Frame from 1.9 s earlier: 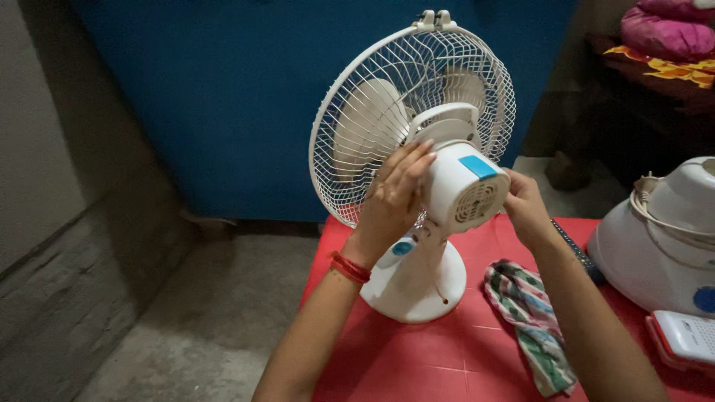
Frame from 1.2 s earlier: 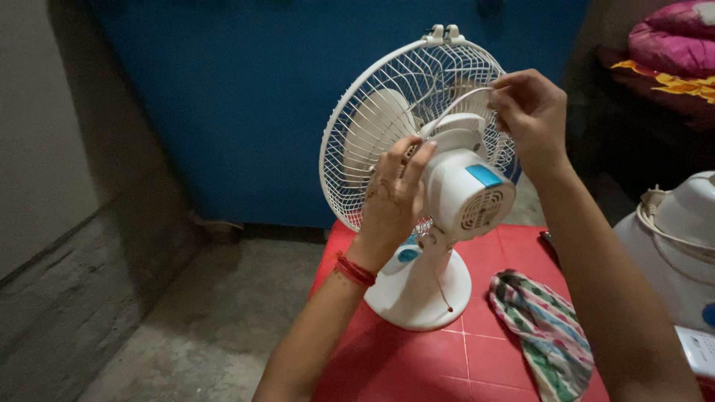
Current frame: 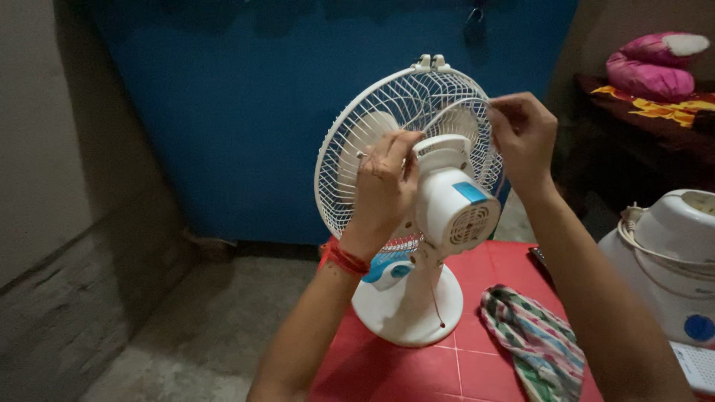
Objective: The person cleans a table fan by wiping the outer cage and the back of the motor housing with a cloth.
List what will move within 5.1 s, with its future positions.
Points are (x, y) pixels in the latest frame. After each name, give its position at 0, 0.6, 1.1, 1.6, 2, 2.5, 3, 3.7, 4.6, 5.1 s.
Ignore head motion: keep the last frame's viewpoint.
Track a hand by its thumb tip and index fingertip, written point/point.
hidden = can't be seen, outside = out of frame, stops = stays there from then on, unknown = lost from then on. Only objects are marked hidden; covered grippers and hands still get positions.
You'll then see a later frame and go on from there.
white power cord with yellow plug: (460, 102) (453, 92) (455, 98) (446, 99) (437, 90) (409, 162) (472, 283) (449, 188) (446, 193) (442, 152)
left hand: (414, 157)/(419, 135) (421, 119)/(425, 93) (423, 139)/(421, 100) (453, 215)/(461, 184) (467, 278)/(486, 252) (446, 298)/(453, 287) (451, 289)/(449, 280) (419, 226)/(412, 224) (412, 244)/(409, 241) (410, 197)/(404, 189)
right hand: (489, 110)/(491, 108) (479, 96)/(474, 92) (483, 126)/(485, 121) (476, 232)/(477, 220) (461, 283)/(461, 268) (459, 309)/(453, 302) (502, 271)/(493, 263) (487, 169)/(490, 156) (495, 187)/(491, 180) (495, 145)/(494, 147)

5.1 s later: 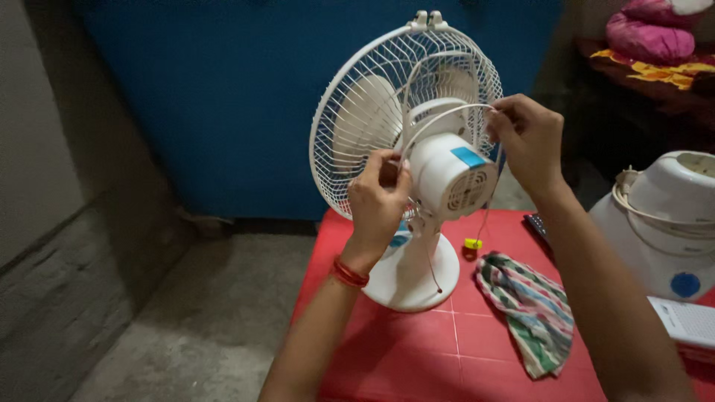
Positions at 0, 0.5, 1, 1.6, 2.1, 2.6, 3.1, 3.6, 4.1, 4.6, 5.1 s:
white power cord with yellow plug: (438, 118) (440, 84) (438, 52) (437, 45) (447, 54) (448, 58) (408, 109) (402, 144) (409, 171) stops
left hand: (406, 164)/(399, 157) (420, 120)/(411, 105) (427, 88)/(424, 61) (412, 79)/(427, 52) (425, 81)/(436, 47) (420, 86)/(425, 52) (417, 172)/(420, 137) (405, 242)/(413, 223) (411, 285)/(422, 258) (426, 253)/(419, 222) (403, 201)/(403, 189)
right hand: (491, 110)/(490, 112) (475, 77)/(476, 73) (451, 44)/(450, 36) (451, 49)/(447, 46) (475, 60)/(463, 58) (479, 80)/(470, 61) (471, 174)/(472, 149) (448, 248)/(452, 217) (442, 243)/(440, 231) (439, 250)/(456, 243) (418, 239)/(429, 228)

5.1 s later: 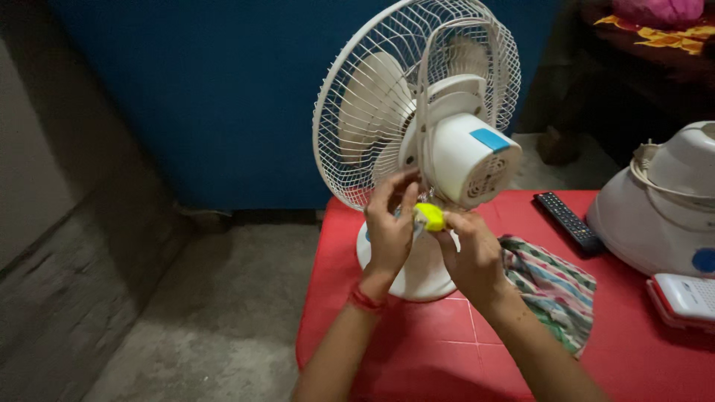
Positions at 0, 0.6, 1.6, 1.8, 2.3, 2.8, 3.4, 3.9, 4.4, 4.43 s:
left hand: (415, 186)/(415, 172) (429, 169)/(425, 168) (424, 179)/(426, 171) (429, 182)/(426, 172) (425, 192)/(423, 184) (422, 195)/(421, 185) (426, 197)/(419, 185) (442, 194)/(426, 183) (431, 190)/(415, 177) (432, 191)/(415, 177)
right hand: (433, 225)/(446, 213) (436, 214)/(451, 209) (433, 197)/(449, 197) (435, 216)/(449, 212) (439, 219)/(456, 220) (430, 201)/(447, 211) (434, 202)/(439, 185) (457, 206)/(459, 191) (522, 166)/(518, 159) (522, 160)/(514, 154)

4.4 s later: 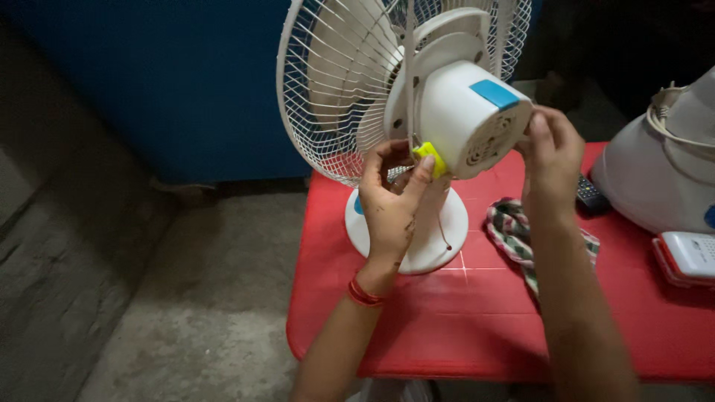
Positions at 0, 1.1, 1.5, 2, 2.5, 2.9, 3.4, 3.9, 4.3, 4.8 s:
striped multicolored cloth: (520, 238) (520, 238) (520, 238) (520, 238) (520, 238) (520, 238) (520, 238) (520, 238) (570, 253) (548, 263)
left hand: (430, 161)/(410, 145) (443, 163)/(411, 148) (438, 160)/(414, 142) (426, 152)/(415, 142) (426, 147)/(414, 146) (423, 155)/(409, 144) (411, 168)/(402, 156) (473, 224)/(472, 212) (504, 247)/(504, 218) (493, 244)/(497, 210)
right hand: (536, 119)/(526, 112) (537, 156)/(540, 145) (448, 202)/(445, 173) (445, 197)/(447, 168) (441, 205)/(446, 173) (440, 201)/(445, 162) (453, 209)/(457, 177) (489, 218)/(493, 188) (510, 235)/(514, 208) (510, 237)/(510, 224)

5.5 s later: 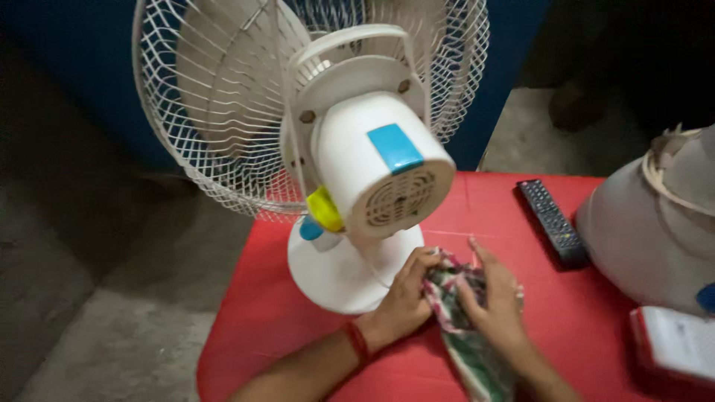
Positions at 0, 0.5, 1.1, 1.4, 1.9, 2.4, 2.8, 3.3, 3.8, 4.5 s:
striped multicolored cloth: (464, 318) (492, 320) (477, 311) (468, 275) (518, 303) (477, 259) (515, 281) (534, 241) (538, 218) (634, 149)
left hand: (440, 288)/(440, 261) (460, 301)/(461, 248) (442, 271)/(452, 256) (471, 271)/(450, 243) (467, 290)/(470, 270) (475, 237)/(492, 223) (513, 286)/(529, 251) (533, 248)/(536, 216) (536, 244)/(549, 218) (485, 190)/(461, 172)
right hand: (462, 280)/(476, 241) (494, 281)/(522, 259) (514, 249)/(507, 253) (534, 228)/(527, 230) (569, 203)/(572, 207) (520, 274)/(505, 278) (542, 212)/(529, 207) (527, 214)/(516, 207) (576, 195)/(553, 205) outside

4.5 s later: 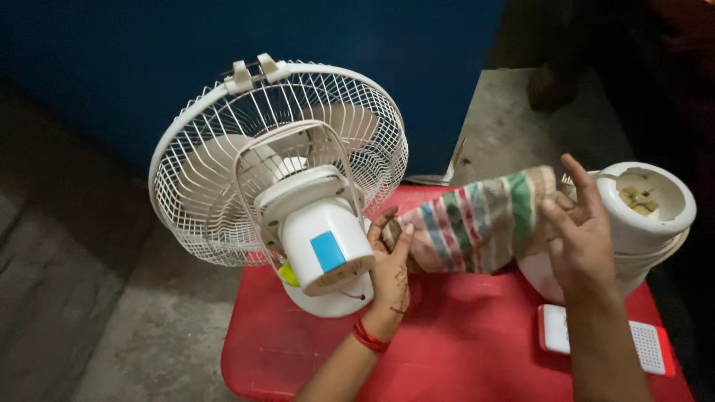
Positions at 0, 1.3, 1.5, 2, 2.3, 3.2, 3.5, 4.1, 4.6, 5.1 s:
striped multicolored cloth: (475, 226) (473, 243) (475, 245) (458, 247) (488, 265) (506, 299) (522, 291) (453, 266) (321, 249) (310, 249)
left hand: (410, 228)/(395, 210) (406, 254)/(407, 260) (399, 246)/(407, 244) (461, 264)/(447, 241) (474, 257)/(473, 237) (481, 227)/(508, 248) (518, 284)/(500, 235) (422, 303)/(409, 260) (308, 233)/(288, 216) (243, 175)/(191, 121)
right hand: (557, 202)/(561, 172) (551, 207)/(566, 196) (538, 211)/(541, 209) (476, 248)/(466, 240) (509, 255)/(520, 215) (552, 284)/(525, 270) (529, 283)/(515, 263) (504, 177)/(518, 171) (331, 252)/(338, 200) (303, 266)/(321, 207)

